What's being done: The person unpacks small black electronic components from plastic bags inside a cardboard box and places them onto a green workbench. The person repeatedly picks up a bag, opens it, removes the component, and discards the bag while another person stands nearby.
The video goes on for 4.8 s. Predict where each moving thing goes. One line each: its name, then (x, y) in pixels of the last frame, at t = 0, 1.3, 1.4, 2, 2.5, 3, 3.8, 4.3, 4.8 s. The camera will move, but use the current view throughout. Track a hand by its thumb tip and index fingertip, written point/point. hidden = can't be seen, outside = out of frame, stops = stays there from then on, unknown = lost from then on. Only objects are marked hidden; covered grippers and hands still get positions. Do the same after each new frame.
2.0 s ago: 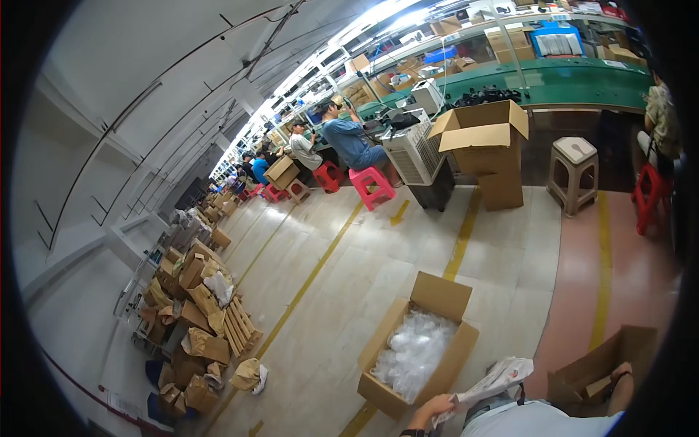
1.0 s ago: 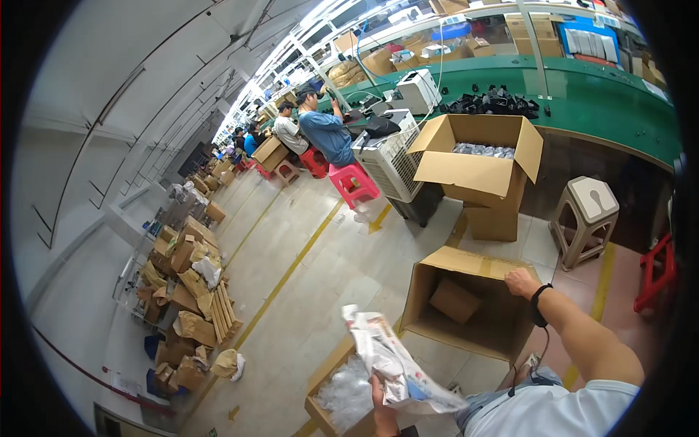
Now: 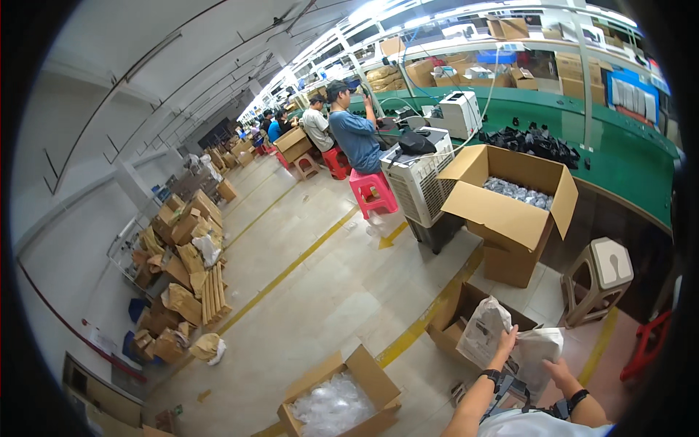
newspaper sheet: (508, 344) (494, 312) (495, 311) (499, 311) (492, 310) (488, 316) (498, 292) (492, 301) (507, 283)
left hand: (518, 324)/(515, 331) (440, 377)/(442, 380) (438, 378)/(441, 381) (425, 402)/(427, 405) (426, 414)/(425, 415) (511, 344)/(502, 333) (499, 349)/(490, 343) (499, 347)/(494, 345) (446, 390)/(440, 392)
right hand: (545, 362)/(548, 355) (541, 320)/(543, 315) (540, 320)/(543, 315) (541, 321)/(543, 323) (545, 319)/(545, 321) (539, 348)/(544, 342) (528, 326)/(527, 332) (529, 350)/(532, 349) (571, 373)/(571, 377)

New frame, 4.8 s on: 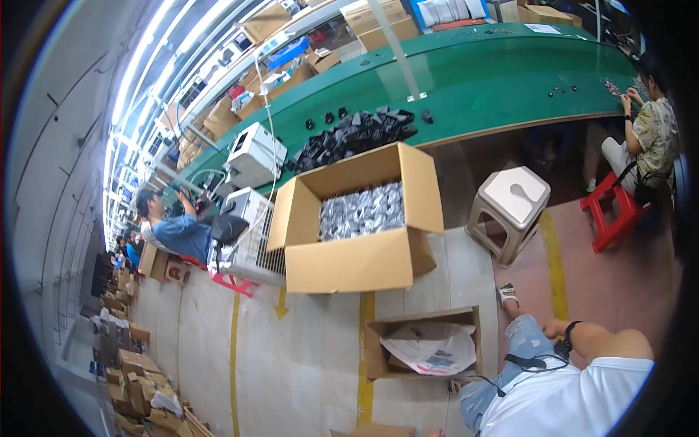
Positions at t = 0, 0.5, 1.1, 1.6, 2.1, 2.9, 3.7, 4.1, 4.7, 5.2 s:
left hand: (442, 425)/(439, 427) (459, 321)/(457, 323) (431, 250)/(430, 250) (412, 211)/(400, 208) (413, 196)/(404, 199) (408, 208)/(408, 218) (407, 206)/(408, 212) (401, 197)/(401, 206) (383, 199)/(384, 204) (386, 203)/(380, 207)
right hand: (543, 338)/(545, 338) (542, 261)/(543, 266) (534, 251)/(533, 255) (468, 157)/(467, 161) (385, 182)/(383, 185) (415, 199)/(412, 197) (408, 185)/(406, 192) (408, 192)/(406, 195) (403, 178)/(400, 177) (396, 180)/(402, 178)

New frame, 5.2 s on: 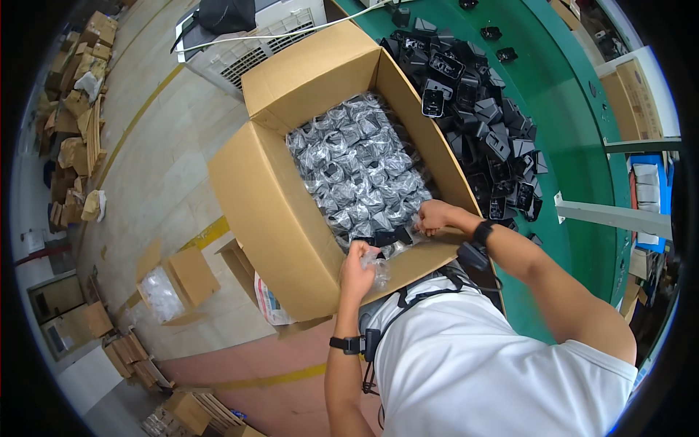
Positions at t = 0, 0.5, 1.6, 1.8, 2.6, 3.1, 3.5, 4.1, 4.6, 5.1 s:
bunch of empty clear plastic bags: (375, 270) (387, 276) (375, 287) (380, 278) (384, 276) (379, 268) (378, 276) (383, 274) (382, 288) (388, 272)
bagged black component: (417, 224) (407, 236) (336, 229) stops
bagged black component: hidden hidden hidden hidden hidden (418, 203) (408, 205) (379, 241) (375, 245) hidden
bagged black component: hidden hidden hidden hidden hidden hidden hidden hidden (402, 203) (387, 232)
left hand: (375, 259)/(369, 248) (400, 248)/(392, 258) (392, 253)/(369, 244) (398, 252)/(384, 253) (392, 254)/(379, 249) (376, 259)/(371, 258) (383, 258)/(372, 255) (379, 266)/(375, 265) (383, 277)/(374, 268) (387, 259)/(380, 261)
right hand: (420, 229)/(425, 231) (419, 233)/(426, 243) (402, 220)/(402, 222) (407, 226)/(407, 230) (400, 212)/(409, 221) (417, 202)/(424, 218) (408, 209)/(411, 214) (390, 221)/(396, 233) (402, 188)/(405, 200) (391, 247)/(404, 253)

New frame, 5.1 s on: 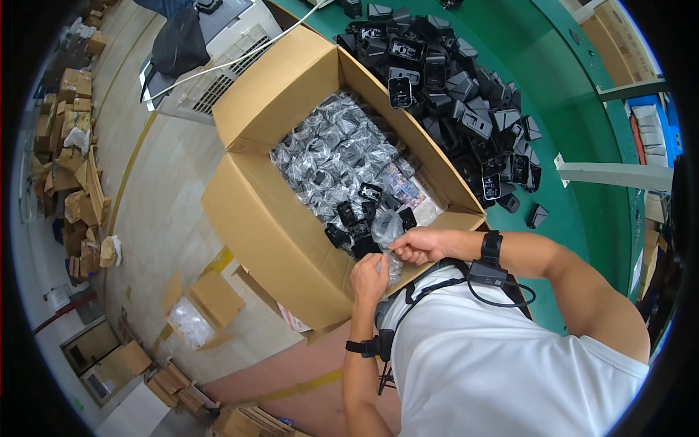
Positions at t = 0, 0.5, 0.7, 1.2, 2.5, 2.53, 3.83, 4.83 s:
bunch of empty clear plastic bags: (391, 270) (373, 278) (341, 278) (347, 293) (359, 293) (360, 293) (385, 299) (385, 298)
bagged black component: (387, 228) (361, 249) (372, 248) hidden hidden hidden hidden hidden
left hand: (387, 258)/(382, 260) (369, 270)/(363, 270) (339, 284)/(330, 286) (340, 294)/(330, 282) (348, 257)/(342, 258) (352, 254)/(348, 257) (377, 264)/(377, 273) (391, 269)/(375, 258)
right hand: (389, 246)/(403, 250) (375, 250)/(390, 263) (384, 250)/(400, 240) (368, 271)/(353, 259) (406, 255)/(403, 256) (407, 257)/(403, 258) (403, 248)/(398, 247) (387, 242)/(403, 246)

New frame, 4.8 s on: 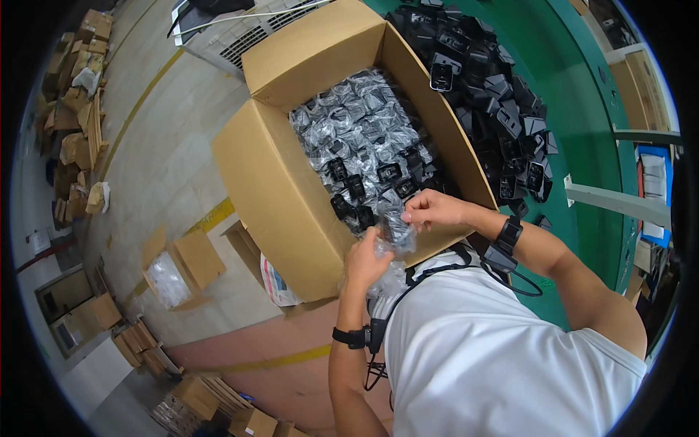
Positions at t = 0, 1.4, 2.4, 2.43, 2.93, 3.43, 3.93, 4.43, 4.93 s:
bunch of empty clear plastic bags: (388, 279) (375, 294) (386, 289) (387, 289) (382, 276) (385, 281) stops
bagged black component: hidden (388, 205) (387, 242) (384, 239) hidden hidden hidden hidden hidden
bagged black component: hidden hidden (378, 206) (379, 207) (373, 207) (378, 229) (385, 244) hidden hidden
left hand: (399, 249)/(384, 236) (366, 261)/(358, 248) (391, 259)/(380, 264) (391, 261)/(380, 267) (381, 252)/(364, 246) (398, 248)/(383, 253) (383, 261)/(372, 263) (388, 263)/(381, 251) (387, 266)/(381, 255)
right hand: (403, 220)/(417, 226) (396, 215)/(399, 208) (384, 212)/(396, 213) (381, 209)/(396, 208) (383, 210)/(389, 212) (389, 216)/(391, 226) (392, 192)/(398, 191) (398, 189)/(405, 187) (387, 182)/(388, 189)

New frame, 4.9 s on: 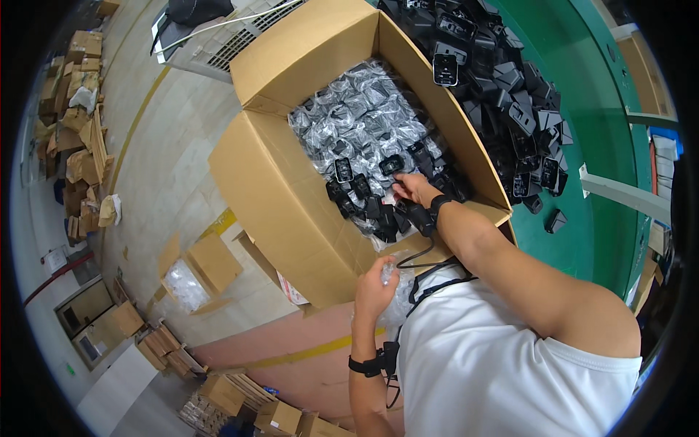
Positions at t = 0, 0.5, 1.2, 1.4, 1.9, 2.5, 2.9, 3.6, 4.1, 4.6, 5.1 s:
bunch of empty clear plastic bags: (396, 291) (392, 290) (382, 294) (390, 298) (390, 312) (383, 332) (380, 282) (389, 289) (388, 289) (392, 271) (399, 254)
bagged black component: (391, 186) (392, 200) (402, 245) (377, 231) hidden hidden hidden hidden hidden hidden hidden
bagged black component: hidden hidden hidden hidden hidden (362, 218) (374, 232) hidden hidden hidden hidden
bagged black component: hidden hidden hidden hidden hidden hidden hidden hidden (380, 183) (393, 234) hidden
left hand: (397, 271)/(390, 260) (395, 266)/(382, 260) (389, 263)/(366, 244) (405, 270)/(381, 243) (385, 303)/(387, 293) (380, 319)/(385, 317) (393, 265)/(375, 255) (383, 281)/(383, 272) (385, 282)/(381, 272) (406, 251)/(385, 253) (403, 261)/(397, 257)
right hand: (395, 177)/(397, 184) (400, 199)/(403, 203) (407, 232)/(415, 230) (400, 257)/(408, 261) (363, 234)/(362, 230) (372, 228)/(374, 226) (392, 245)/(392, 244) (392, 211)/(392, 208) (385, 202)/(383, 180) (402, 245)/(404, 230) (382, 187)/(383, 176)

